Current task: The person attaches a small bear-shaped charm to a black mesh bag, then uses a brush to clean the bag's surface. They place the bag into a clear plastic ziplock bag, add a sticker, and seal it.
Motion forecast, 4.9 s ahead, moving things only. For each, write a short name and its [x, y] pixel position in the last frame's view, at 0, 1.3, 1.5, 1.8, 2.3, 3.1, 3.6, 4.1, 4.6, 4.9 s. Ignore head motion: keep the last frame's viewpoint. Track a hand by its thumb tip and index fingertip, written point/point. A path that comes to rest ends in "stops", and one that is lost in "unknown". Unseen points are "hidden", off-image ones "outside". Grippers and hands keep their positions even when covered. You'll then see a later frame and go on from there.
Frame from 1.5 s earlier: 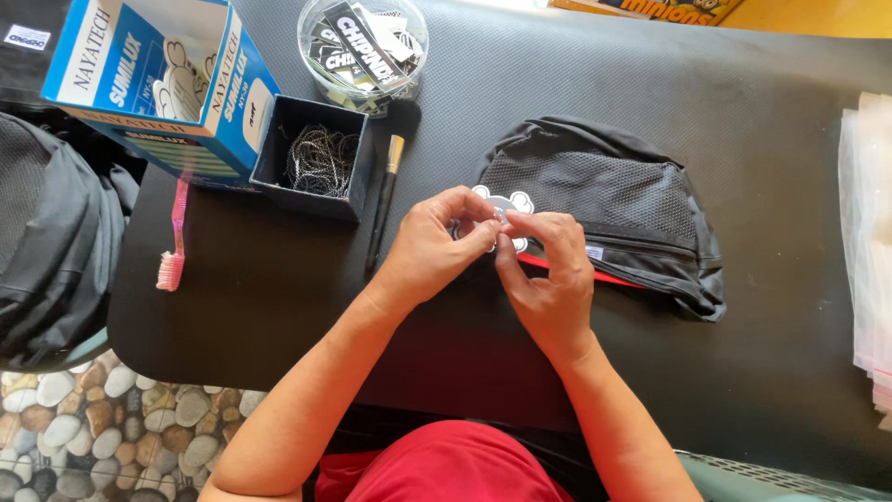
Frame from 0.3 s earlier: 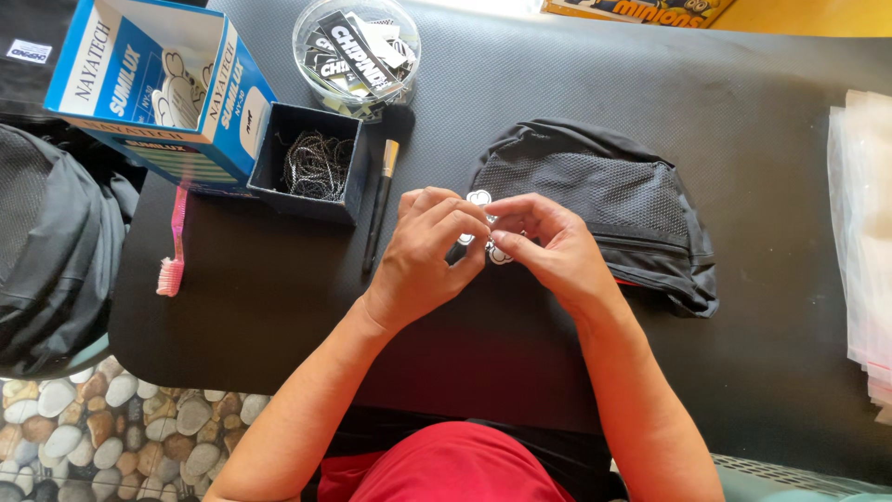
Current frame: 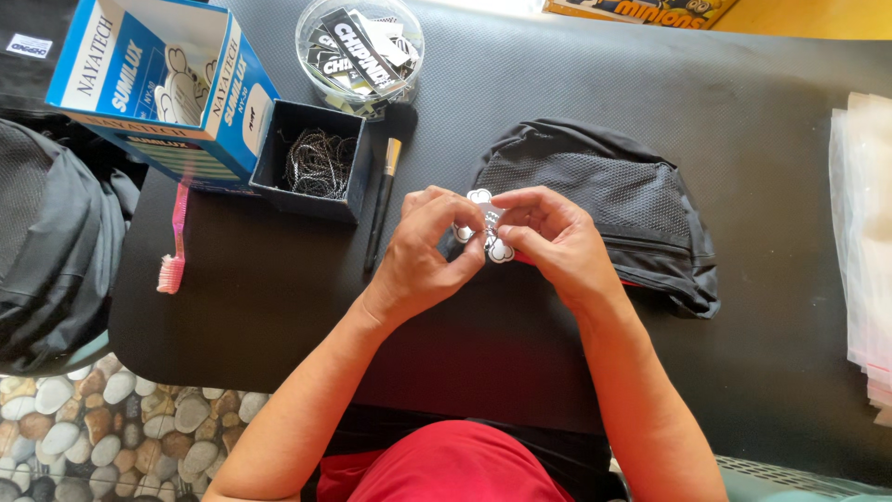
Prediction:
right hand: [494, 233]/[492, 201] [495, 231]/[491, 215] [501, 231]/[492, 218] [495, 238]/[494, 227] [504, 235]/[503, 252] [481, 263]/[478, 246] [479, 245]/[478, 239] stops

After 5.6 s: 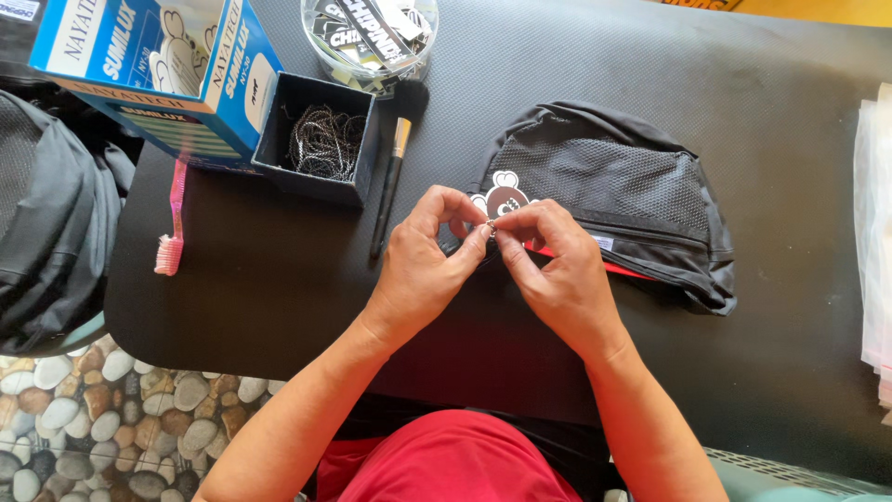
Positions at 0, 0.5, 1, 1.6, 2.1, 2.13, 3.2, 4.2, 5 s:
left hand: [484, 230]/[479, 217] [491, 232]/[483, 224] [491, 222]/[482, 218] [493, 224]/[484, 218] [494, 224]/[498, 217] [495, 225]/[499, 216] [490, 222]/[492, 216] [484, 222]/[485, 207] [484, 221]/[481, 198]
right hand: [496, 235]/[496, 227] [498, 235]/[502, 224] [508, 224]/[508, 218] [506, 230]/[510, 212] [505, 227]/[508, 213] [504, 227]/[507, 212] [508, 222]/[513, 214] [512, 220]/[518, 210] [503, 224]/[509, 194]

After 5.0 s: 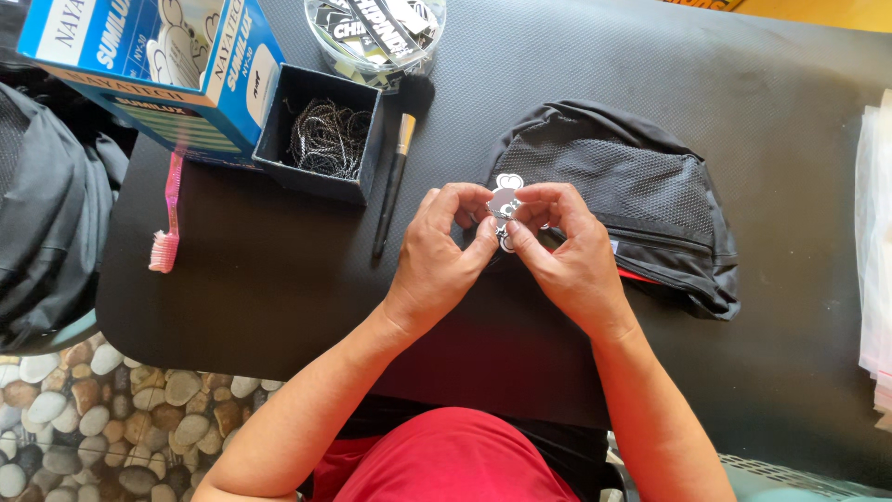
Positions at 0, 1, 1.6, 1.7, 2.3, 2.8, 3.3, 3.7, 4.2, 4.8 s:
bear-shaped charm: [506, 209] [514, 211] [516, 203] [516, 203] [530, 194] [540, 202] stops
black makeup brush: [397, 165] [397, 165] [397, 165] [397, 165] [397, 165] [397, 165] [397, 165] [397, 165] [397, 165] [397, 183]
left hand: [491, 222]/[489, 199] [493, 229]/[487, 205] [498, 225]/[485, 187] [499, 223]/[487, 192] [507, 188]/[502, 167] [501, 213]/[493, 176] [492, 211]/[492, 190] [489, 212]/[490, 195] [440, 249]/[419, 229] [394, 249]/[385, 237]
right hand: [510, 226]/[517, 196] [539, 231]/[545, 199] [540, 223]/[547, 203] [540, 221]/[549, 202] [548, 214]/[560, 194] [564, 226]/[572, 207] [586, 239]/[596, 225] [588, 241]/[596, 227] [593, 240]/[602, 228] [602, 247]/[614, 226]

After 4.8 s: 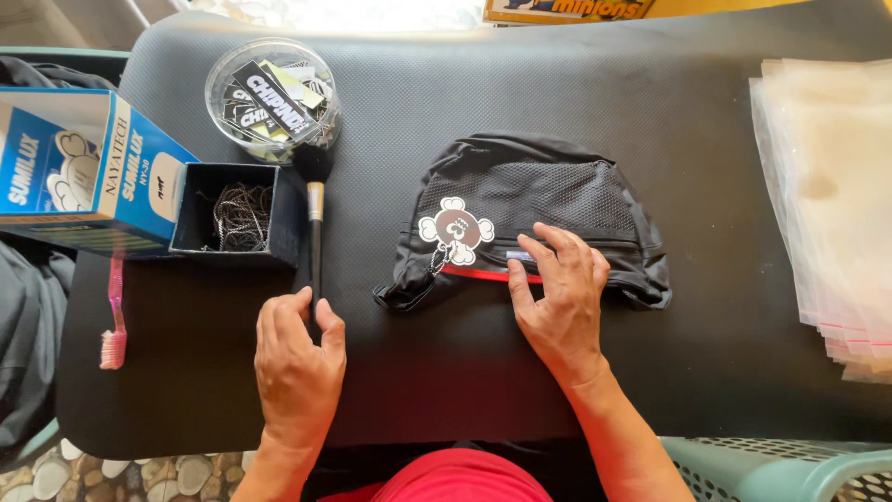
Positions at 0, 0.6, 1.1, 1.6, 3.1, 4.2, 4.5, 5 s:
black makeup brush: [315, 244] [566, 172] [668, 151] [585, 175] [675, 277] [654, 288] [702, 288] [545, 266]
left hand: [317, 306]/[304, 296] [491, 232]/[479, 217] [464, 157]/[453, 153] [463, 157]/[456, 155] [493, 380]/[516, 285] [468, 278]/[460, 251] [460, 280]/[462, 234] [463, 302]/[456, 305]
right hand: [515, 263]/[520, 242] [549, 190]/[548, 165] [661, 138]/[660, 133] [581, 167]/[574, 166] [679, 273]/[680, 265] [685, 276]/[678, 278] [708, 280]/[694, 280] [545, 255]/[538, 254]

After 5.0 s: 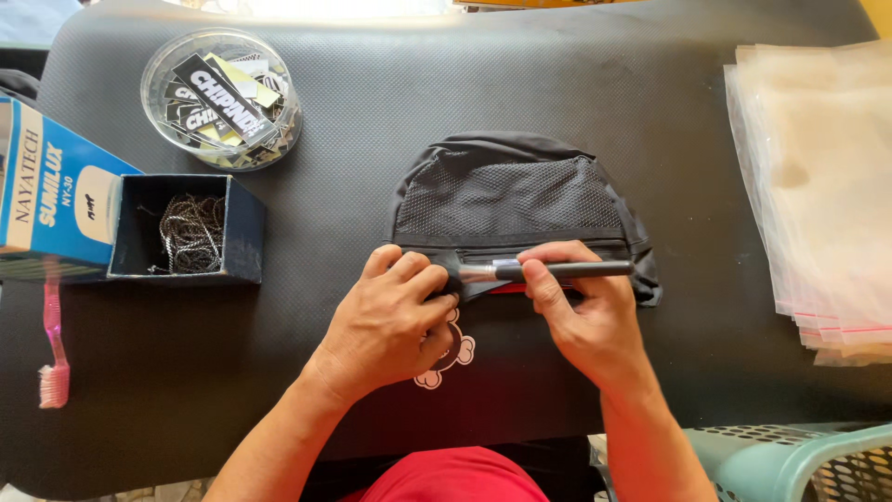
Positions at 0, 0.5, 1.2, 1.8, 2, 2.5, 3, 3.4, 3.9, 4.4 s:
black makeup brush: [530, 271] [581, 284] [779, 294] [521, 267] [508, 296] [748, 293] [666, 250] [490, 251] [519, 177] [516, 118]
left hand: [446, 312]/[439, 316] [463, 331]/[443, 299] [450, 327]/[437, 307] [436, 322]/[429, 311] stops
right hand: [530, 262]/[523, 261] [578, 284]/[573, 285] [770, 273]/[764, 287] [521, 255]/[521, 268] [508, 295]/[502, 292] [757, 287]/[755, 284] [655, 270]/[664, 247] [492, 266]/[481, 244] [514, 184]/[517, 171] [515, 95]/[507, 112]

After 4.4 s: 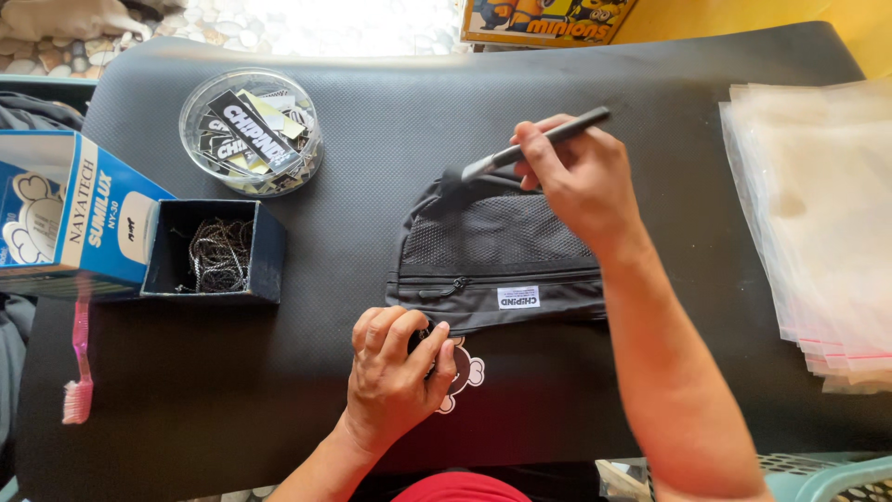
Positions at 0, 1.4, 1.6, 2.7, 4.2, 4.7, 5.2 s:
black makeup brush: [524, 151] [493, 254] [563, 244] [688, 291] [471, 251] [553, 202] [631, 290]
right hand: [523, 130]/[515, 145] [483, 244]/[493, 250] [543, 237]/[544, 249] [686, 279]/[672, 287] [474, 244]/[461, 244] [548, 209]/[545, 193] [631, 286]/[620, 279]

